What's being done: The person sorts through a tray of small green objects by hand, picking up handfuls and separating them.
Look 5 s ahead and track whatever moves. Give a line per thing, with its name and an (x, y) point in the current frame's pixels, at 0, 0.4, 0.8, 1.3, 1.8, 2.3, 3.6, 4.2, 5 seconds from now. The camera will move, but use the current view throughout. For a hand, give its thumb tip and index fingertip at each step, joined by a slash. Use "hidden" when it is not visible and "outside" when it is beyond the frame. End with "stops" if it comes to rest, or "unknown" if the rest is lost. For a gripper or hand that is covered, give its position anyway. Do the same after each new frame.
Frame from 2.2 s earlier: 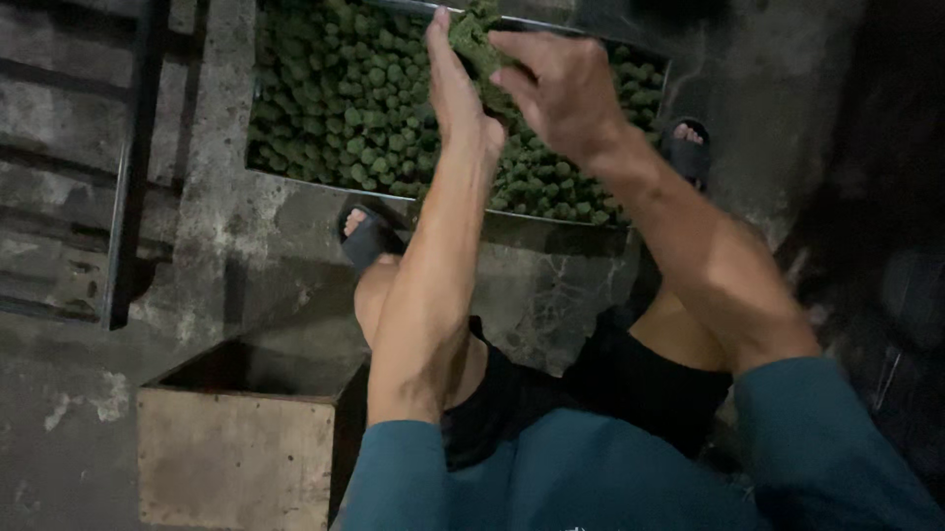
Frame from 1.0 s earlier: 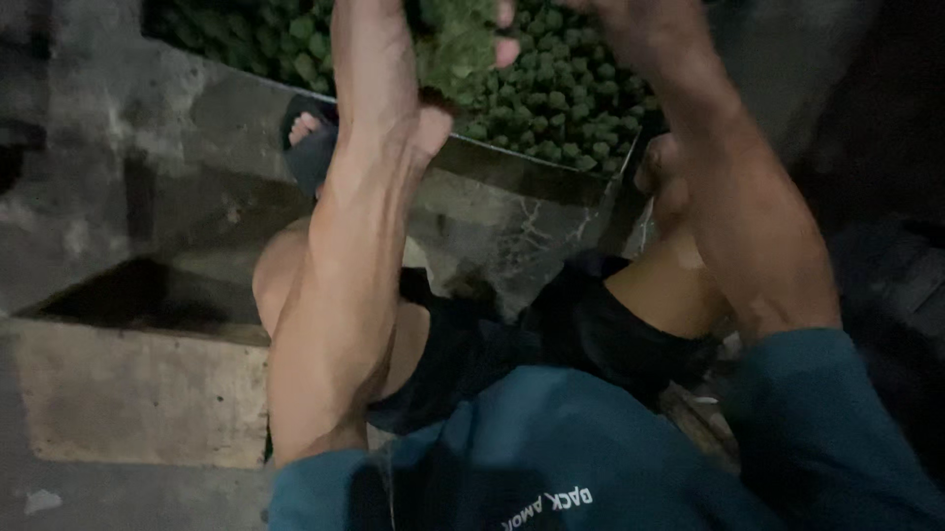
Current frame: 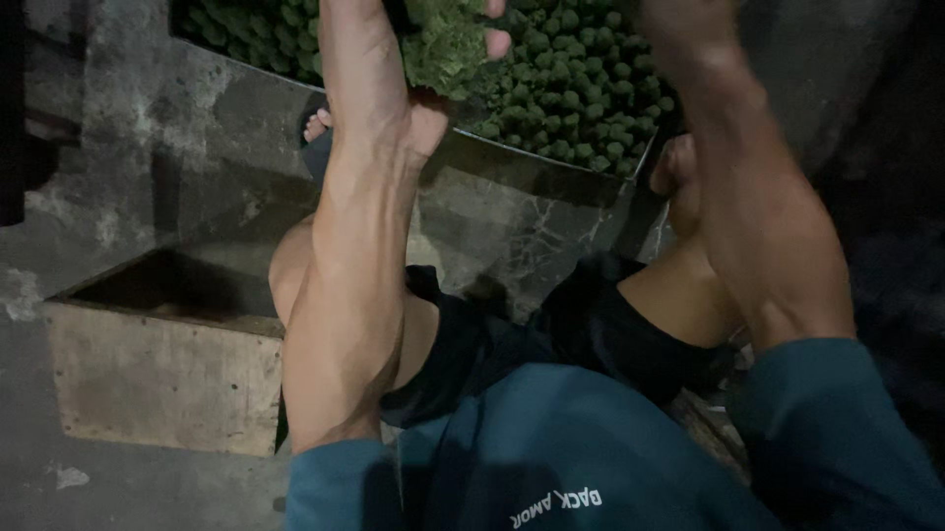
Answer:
large lump of green paste: (443, 44) (477, 26) outside (409, 24) (355, 53) (502, 54) (517, 38) (484, 8) (510, 47)
small green paste ball: hidden hidden outside (573, 54) hidden hidden hidden hidden hidden
small green paste ball: hidden hidden hidden hidden hidden hidden outside (553, 33) (625, 21)
left hand: outside outside outside outside outside outside/(503, 0) outside outside outside
right hand: outside/(628, 2) outside outside (584, 8)/(569, 37) (515, 58)/(512, 54) (505, 88)/(502, 13) outside outside/(560, 24) outside

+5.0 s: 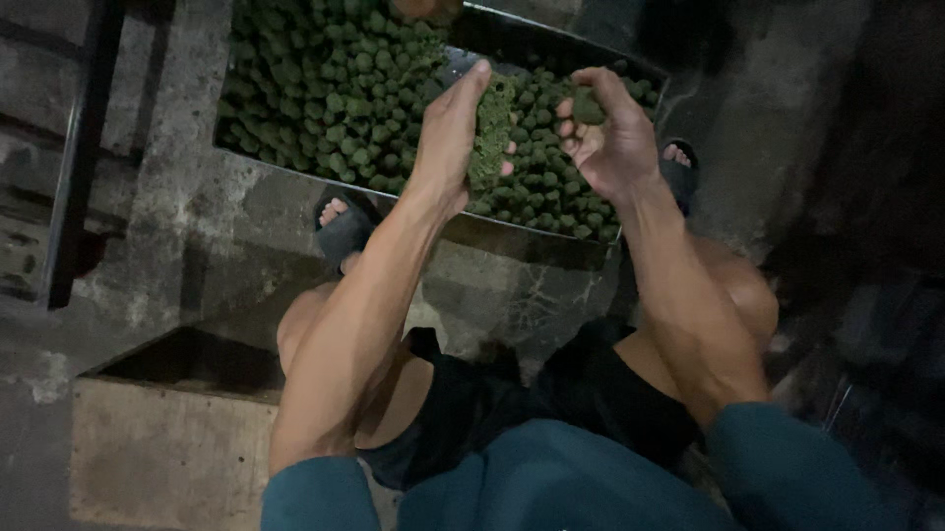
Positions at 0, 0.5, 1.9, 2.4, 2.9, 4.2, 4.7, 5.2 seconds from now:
large lump of green paste: (492, 130) (436, 103) (477, 148) (490, 149) (505, 168) (477, 130) (446, 129) (424, 138)
small green paste ball: (588, 106) (557, 126) hidden hidden hidden hidden hidden hidden
small green paste ball: hidden hidden hidden (546, 98) (547, 109) (564, 100) (548, 135) (547, 163)
left hand: (481, 69)/(500, 73) (408, 48)/(449, 67) (476, 90)/(484, 70) (494, 86)/(501, 98) (516, 111)/(518, 110) (478, 66)/(496, 91) (430, 67)/(457, 77) (401, 78)/(430, 84)
right hand: (599, 88)/(578, 89) (573, 109)/(563, 107) (490, 136)/(480, 82) (568, 91)/(549, 78) (543, 110)/(545, 106) (583, 87)/(568, 84) (571, 95)/(560, 120) (553, 127)/(551, 157)

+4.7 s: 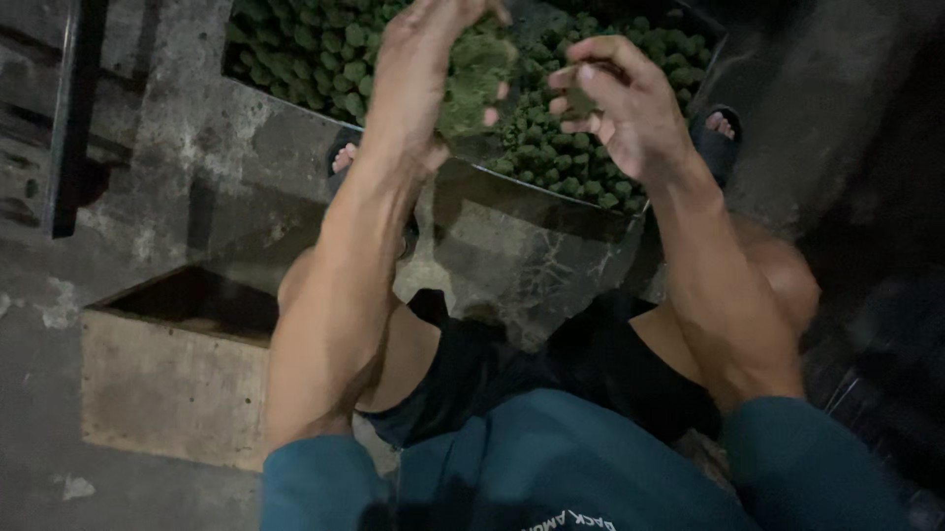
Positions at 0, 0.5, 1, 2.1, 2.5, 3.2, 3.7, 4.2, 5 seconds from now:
large lump of green paste: (475, 77) (450, 85) (454, 76) (536, 74) (516, 69) (511, 59) (546, 127) (508, 118) (553, 117)
small green paste ball: (585, 91) (579, 124) hidden hidden hidden hidden hidden hidden hidden
small green paste ball: hidden hidden hidden (621, 76) (617, 81) (629, 58) hidden hidden hidden
left hand: outside/(493, 13) (428, 10)/(460, 20) (423, 10)/(454, 2) (529, 14)/outside (508, 1)/outside outside (559, 58)/(565, 82) (497, 49)/(488, 65) (540, 36)/(568, 70)
right hand: (617, 45)/(601, 75) (590, 83)/(584, 117) (521, 104)/(528, 91) (646, 28)/(619, 43) (635, 40)/(617, 59) (675, 29)/(656, 30) (622, 68)/(604, 116) (541, 83)/(526, 68) (650, 58)/(629, 40)

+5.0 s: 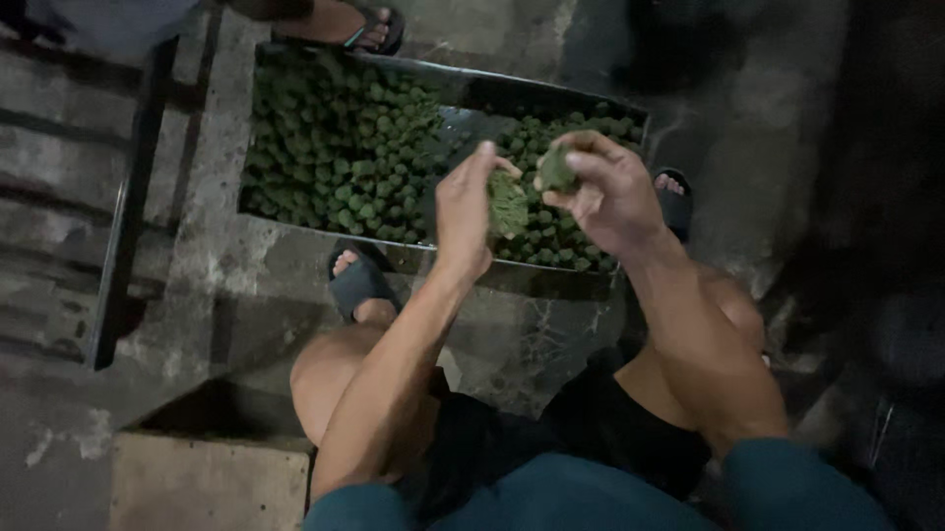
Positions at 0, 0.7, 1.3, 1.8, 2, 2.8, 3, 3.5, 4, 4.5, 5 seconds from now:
large lump of green paste: (506, 204) (511, 183) (483, 177) (466, 185) (444, 181) (418, 188) (426, 182) (527, 182) (541, 174) (515, 180) (507, 192)
small green paste ball: (557, 170) (582, 148) (565, 174) (601, 158) (615, 152) hidden hidden hidden hidden hidden hidden
left hand: (485, 149)/(513, 169) (473, 147)/(503, 146) (453, 142)/(484, 145) (439, 139)/(471, 149) (411, 138)/(446, 140) (392, 146)/(422, 153) (393, 145)/(416, 137) (521, 145)/(526, 137) (523, 145)/(541, 150) (539, 169)/(536, 162) (477, 151)/(518, 161)
right hand: (572, 153)/(555, 142) (610, 121)/(590, 114) (577, 150)/(569, 147) (596, 151)/(591, 191) (636, 125)/(614, 147) (507, 212)/(518, 227) (489, 198)/(486, 179) (522, 199)/(534, 165) (569, 164)/(561, 144) (550, 186)/(553, 164) (613, 133)/(602, 180)

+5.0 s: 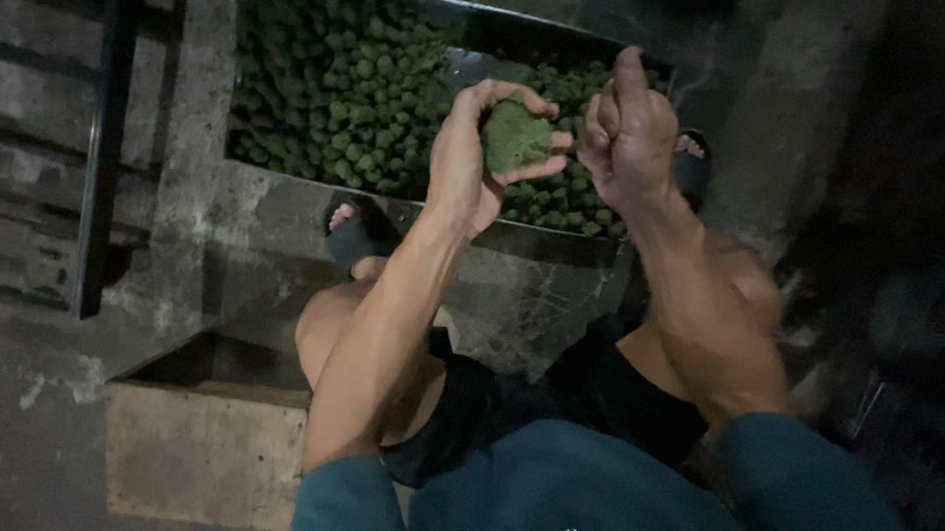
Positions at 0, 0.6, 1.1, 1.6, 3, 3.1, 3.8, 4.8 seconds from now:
large lump of green paste: (515, 136) (510, 138) (493, 114) (500, 128) (523, 167) (540, 167) (538, 169) (515, 137)
left hand: (485, 86)/(529, 100) (486, 86)/(519, 93) (462, 79)/(499, 59) (483, 82)/(512, 98) (498, 120)/(517, 140) (518, 123)/(536, 132) (542, 112)/(553, 141) (523, 109)/(535, 91)
right hand: (636, 71)/(620, 127) (680, 66)/(653, 124) (674, 60)/(639, 93) (641, 84)/(616, 97) (514, 197)/(518, 144) (526, 191)/(532, 141) (638, 90)/(618, 137) (652, 80)/(618, 100)

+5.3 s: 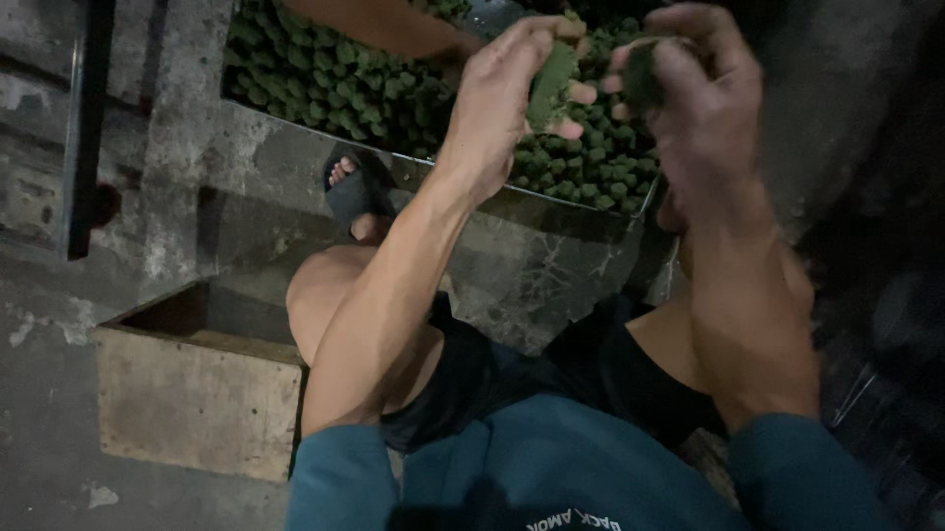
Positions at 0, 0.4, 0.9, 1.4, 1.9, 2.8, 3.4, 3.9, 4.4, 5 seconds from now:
large lump of green paste: (551, 86) (544, 101) (531, 90) (524, 110) (421, 108) (468, 110) (588, 104) (573, 104) (549, 63) (549, 63)
small green paste ball: (644, 77) (642, 89) (640, 102) (638, 114) hidden hidden hidden hidden hidden hidden
small green paste ball: hidden hidden hidden hidden hidden hidden hidden (652, 72) (660, 33) (656, 42)
left hand: (541, 32)/(570, 28) (541, 40)/(553, 73) (521, 30)/(544, 78) (528, 43)/(531, 94) (400, 77)/(411, 54) (449, 75)/(456, 64) (569, 47)/(575, 36) (577, 49)/(576, 94) (535, 6)/outside (517, 1)/(558, 43)
right hand: (695, 58)/(658, 70) (708, 39)/(673, 110) (724, 29)/(688, 88) (662, 53)/(634, 93) (540, 155)/(550, 161) (508, 94)/(500, 50) (570, 111)/(585, 73) (704, 21)/(665, 46) outside/(706, 34) (708, 12)/(673, 22)

